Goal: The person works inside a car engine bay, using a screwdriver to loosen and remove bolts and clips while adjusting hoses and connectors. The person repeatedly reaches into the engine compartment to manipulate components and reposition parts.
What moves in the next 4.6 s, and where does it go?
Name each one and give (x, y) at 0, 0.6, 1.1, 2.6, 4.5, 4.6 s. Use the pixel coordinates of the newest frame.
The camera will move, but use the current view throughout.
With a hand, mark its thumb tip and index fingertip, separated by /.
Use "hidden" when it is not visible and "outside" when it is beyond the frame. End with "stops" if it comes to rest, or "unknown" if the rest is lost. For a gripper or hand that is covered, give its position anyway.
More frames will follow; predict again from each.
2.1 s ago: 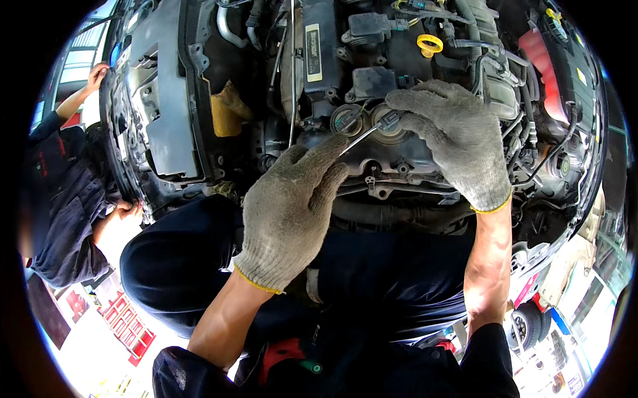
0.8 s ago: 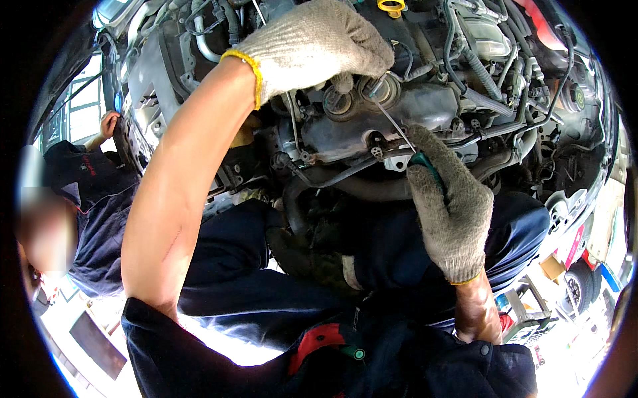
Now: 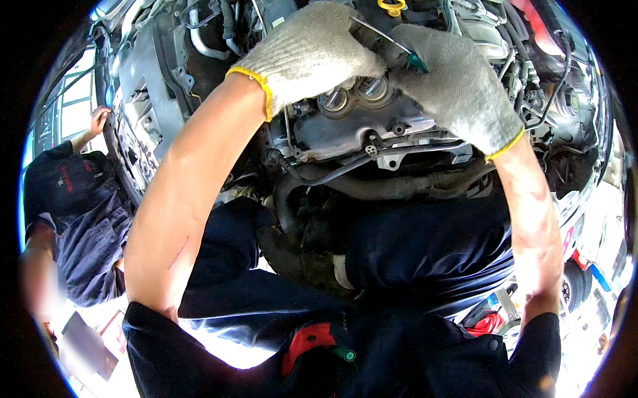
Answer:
green-handled screwdriver: (404, 50) (396, 43) (357, 44) (540, 162) (510, 128) (509, 128)
wire connector with red tab: (378, 85) (385, 71) (381, 87) (381, 87) hidden hidden
black ignition coil connector: (389, 58) (386, 49) (341, 73) hidden hidden hidden
left hand: (370, 107)/(355, 107) (350, 183)/(341, 180) (331, 84)/(322, 86) (387, 222)/(375, 209) (463, 123)/(453, 108) (479, 111)/(470, 97)
right hand: (402, 67)/(389, 52) (402, 58)/(396, 40) (358, 60)/(349, 44) (530, 151)/(524, 140) (507, 138)/(501, 119) (506, 136)/(498, 118)

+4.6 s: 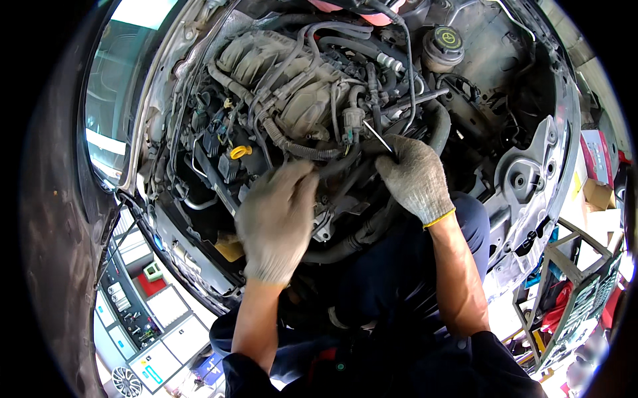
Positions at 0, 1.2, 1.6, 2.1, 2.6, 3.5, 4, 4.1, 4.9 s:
green-handled screwdriver: (387, 147) (376, 130) (385, 134) (362, 137) (329, 47) (301, 58) (307, 59) (311, 57) (393, 105)
black hose with braided sleeve: (286, 180) (266, 154) (273, 175) (291, 183) (317, 180) (282, 187) (288, 194) (292, 196) (272, 181)
left hand: (312, 186)/(306, 178) (327, 170)/(320, 161) (329, 177)/(316, 164) (271, 118)/(258, 103) (309, 74)/(300, 69) (270, 89)/(279, 104) (273, 97)/(280, 109) (275, 99)/(279, 113) (287, 162)/(286, 142)
right hand: (381, 160)/(375, 145) (362, 152)/(365, 135) (369, 153)/(379, 137) (352, 139)/(352, 128) (321, 66)/(319, 70) (288, 76)/(286, 80) (284, 77)/(284, 79) (286, 77)/(284, 80) (381, 123)/(382, 113)

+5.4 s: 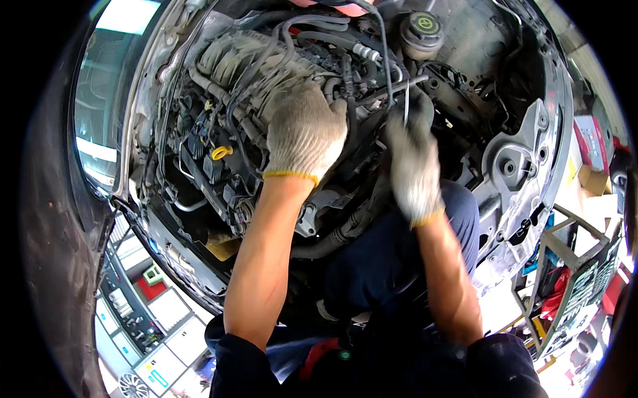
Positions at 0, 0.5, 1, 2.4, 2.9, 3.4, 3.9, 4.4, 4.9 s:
green-handled screwdriver: (407, 111) (364, 113) (373, 111) (393, 100) (388, 83) (372, 95) (351, 108) (357, 75) (354, 71)
black hose with braided sleeve: (251, 169) (251, 169) (251, 169) (278, 151) (282, 128) (288, 143) (286, 157) (292, 136) (286, 158)
left hand: (334, 102)/(314, 103) (331, 101)/(310, 90) (354, 98)/(325, 113) (343, 135)/(347, 125) (352, 107)/(357, 113) (349, 108)/(354, 114) (340, 124)/(345, 128) (348, 111)/(354, 119) (350, 151)/(346, 150)
right hand: (383, 126)/(383, 124) (352, 132)/(347, 129) (346, 123)/(346, 127) (369, 110)/(370, 100) (360, 95)/(362, 82) (360, 110)/(345, 90) (357, 118)/(336, 96) (331, 91)/(361, 96) (341, 91)/(360, 87)

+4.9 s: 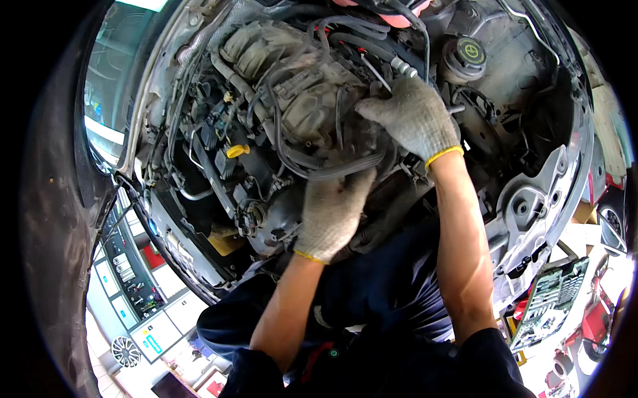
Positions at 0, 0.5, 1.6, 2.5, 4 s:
green-handled screwdriver: (385, 84) (449, 71) (420, 79) (400, 62) (347, 67)
black hose with braided sleeve: (304, 174) (302, 102) (354, 73) (313, 172) (289, 196)
left hand: (369, 172)/(365, 169) (295, 79)/(309, 81) (359, 91)/(353, 89) (338, 128)/(327, 103) (283, 177)/(290, 162)
right hand: (368, 106)/(388, 101) (414, 71)/(419, 83) (395, 109)/(391, 72) (384, 96)/(370, 77) (321, 122)/(331, 98)

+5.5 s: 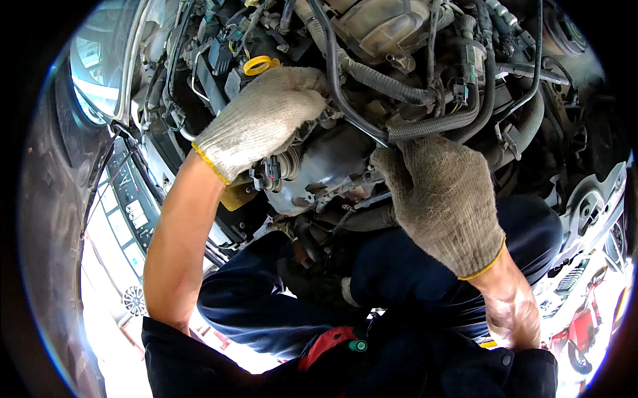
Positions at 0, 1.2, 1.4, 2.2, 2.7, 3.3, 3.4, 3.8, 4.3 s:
green-handled screwdriver: (380, 141) (368, 143) (363, 147) (386, 139) (416, 127) (335, 57) (333, 32) (287, 60) (318, 45)
wire connector with red tab: (256, 179) (256, 179) (256, 179) (256, 179) (256, 179) (256, 179) (256, 179) (256, 179) (259, 164)
wire connector with red tab: (273, 173) (273, 173) (273, 173) (273, 173) (273, 173) (273, 173) (273, 173) (273, 173) (310, 124)
left hand: (322, 100)/(327, 103) (329, 152)/(315, 137) (329, 155)/(315, 136) (321, 124)/(313, 127) (294, 162)/(282, 129) (270, 110)/(272, 83) (264, 115)/(268, 92) (271, 102)/(276, 87) (274, 101)/(283, 87)
right hand: (386, 161)/(398, 153) (384, 176)/(382, 155) (385, 186)/(387, 161) (397, 165)/(406, 156) (390, 150)/(393, 124) (340, 81)/(334, 61) (327, 66)/(326, 43) (291, 91)/(315, 80) (323, 80)/(349, 69)

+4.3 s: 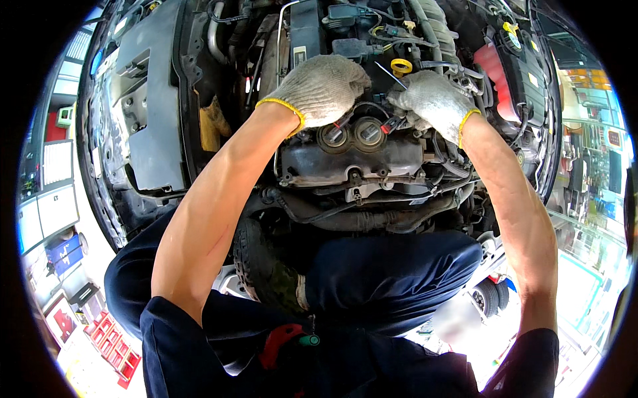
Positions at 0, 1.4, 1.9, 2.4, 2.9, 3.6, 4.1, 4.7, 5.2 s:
green-handled screwdriver: (401, 84) (440, 77) (443, 86) (399, 31) (423, 22) (416, 27) (415, 27) (389, 24) (446, 20)
wire connector with red tab: (341, 121) (394, 100) (346, 107) stops
wire connector with red tab: (390, 125) (419, 112) (387, 117) stops
left hand: (358, 88)/(358, 84) (218, 105)/(216, 97) (253, 105)/(235, 107) (244, 120)/(235, 118) (321, 59)/(303, 74) (377, 35)/(364, 29) (377, 31)/(363, 22) (381, 35)/(362, 27) (346, 14)/(341, 10)
right hand: (385, 103)/(398, 109) (421, 105)/(423, 91) (433, 104)/(424, 82) (395, 48)/(392, 37) (412, 35)/(404, 31) (406, 34)/(401, 29) (401, 36)/(398, 32) (385, 40)/(386, 33) (423, 23)/(419, 25)

